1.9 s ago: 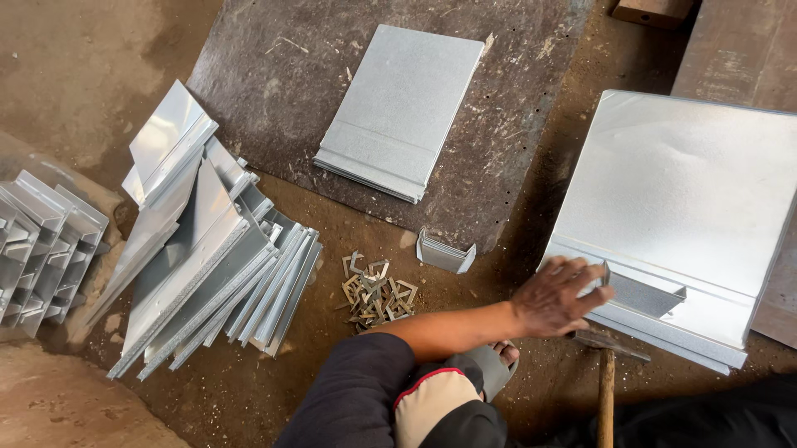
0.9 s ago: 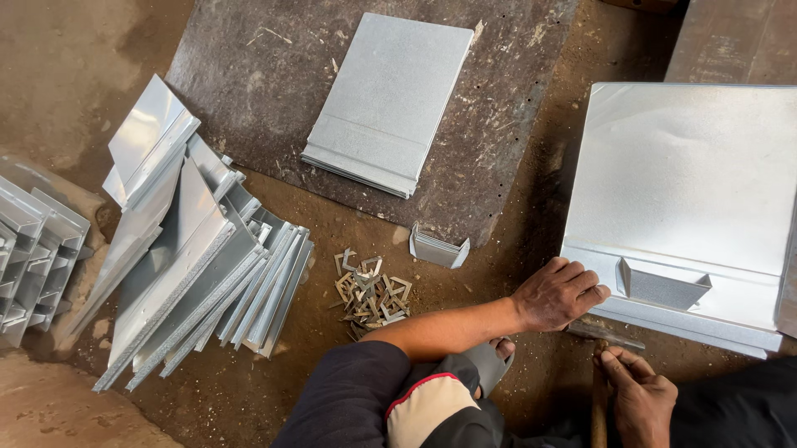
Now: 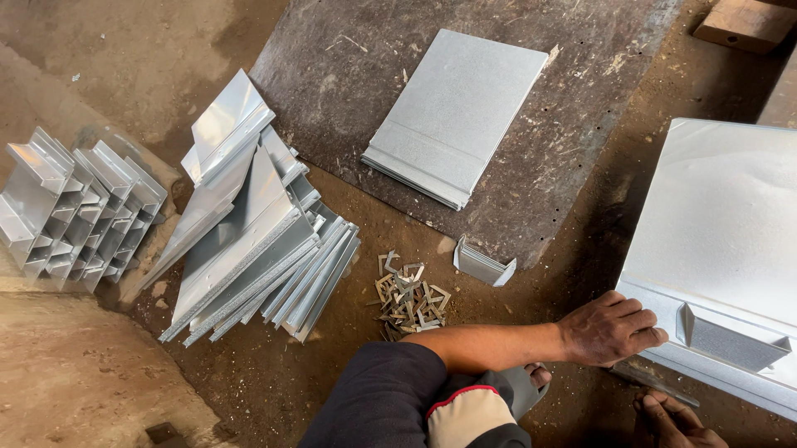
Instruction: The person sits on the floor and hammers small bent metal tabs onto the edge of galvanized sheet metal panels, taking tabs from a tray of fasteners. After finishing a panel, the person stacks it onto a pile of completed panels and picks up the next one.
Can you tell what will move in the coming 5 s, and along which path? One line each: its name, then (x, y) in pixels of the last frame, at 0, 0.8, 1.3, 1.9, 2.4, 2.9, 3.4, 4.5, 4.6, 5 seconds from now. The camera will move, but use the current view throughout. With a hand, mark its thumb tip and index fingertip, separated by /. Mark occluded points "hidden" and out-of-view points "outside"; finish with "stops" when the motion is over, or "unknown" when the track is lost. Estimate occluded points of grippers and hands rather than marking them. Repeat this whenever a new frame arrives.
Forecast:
large galvanized sheet metal panel with handle: (729, 255) (771, 261) (767, 274) outside (750, 288) (751, 281) (741, 288) (751, 293) (752, 279) (750, 290)
hammer with wooden handle: (648, 404) (648, 404) (648, 404) (648, 404) (648, 404) outside outside (771, 425) (787, 430) (777, 444)
left hand: (646, 340)/(661, 336) (637, 345)/(656, 336) (652, 363)/(683, 353) (686, 375)/(723, 357) (650, 375)/(688, 362) (754, 346)/(754, 333) (734, 350)/(736, 345) stops
right hand: (641, 401)/(635, 394) (653, 393)/(653, 389) (665, 388)/(668, 386) (697, 400)/(728, 396) (715, 414)/(724, 398) outside outside outside outside outside

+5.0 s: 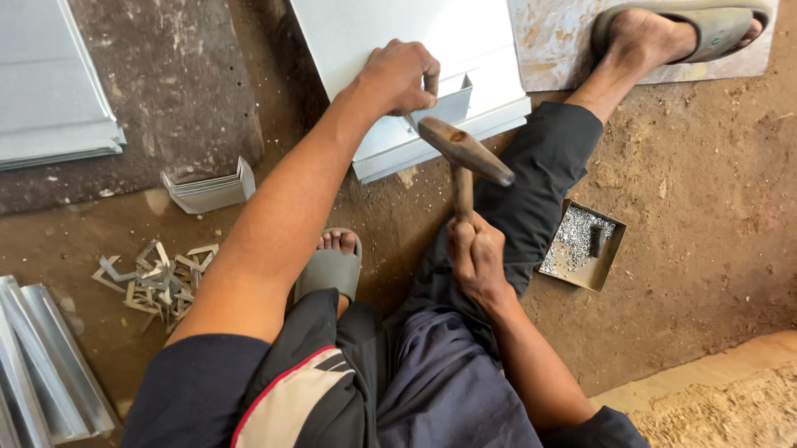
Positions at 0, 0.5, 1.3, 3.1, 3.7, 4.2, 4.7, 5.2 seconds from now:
large galvanized sheet metal panel with handle: (408, 37) (402, 23) (413, 37) outside (391, 13) (437, 26) (395, 34) (400, 42)
hammer with wooden handle: (463, 184) (449, 167) (481, 219) (423, 238) (423, 238) (423, 238) (436, 236) (451, 188)
left hand: (426, 106)/(426, 98) (423, 104)/(426, 97) (426, 103)/(427, 96) (413, 106)/(411, 83) (380, 165)/(396, 142) (393, 157)/(406, 122) (385, 179)/(403, 150) (385, 172)/(401, 150)

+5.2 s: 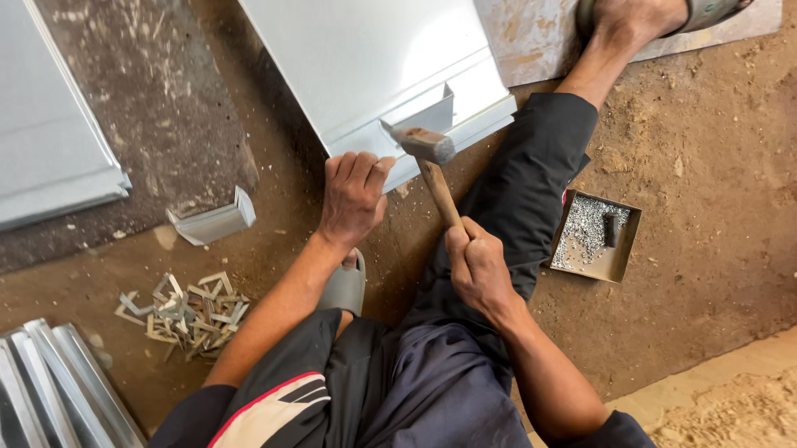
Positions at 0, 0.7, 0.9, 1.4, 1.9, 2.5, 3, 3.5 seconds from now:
large galvanized sheet metal panel with handle: (374, 52) (370, 41) (377, 48) (376, 47) (368, 23) (378, 41) (359, 10) (364, 12)
hammer with wooden handle: (440, 193) (419, 170) (421, 179) (461, 188) (414, 162) (465, 212) (446, 242) (429, 226)
left hand: (378, 183)/(389, 160) (378, 184)/(390, 157) (379, 180)/(389, 157) (377, 178)/(388, 156) (375, 179)/(388, 154) (376, 177)/(388, 154) (408, 154)/(402, 112) (406, 165)/(423, 111)
right hand: (453, 223)/(453, 245) (437, 212)/(446, 233) (440, 212)/(447, 230) (458, 213)/(446, 232) (431, 208)/(435, 227) (452, 220)/(448, 231) (445, 270)/(458, 286) (416, 235)/(432, 251)

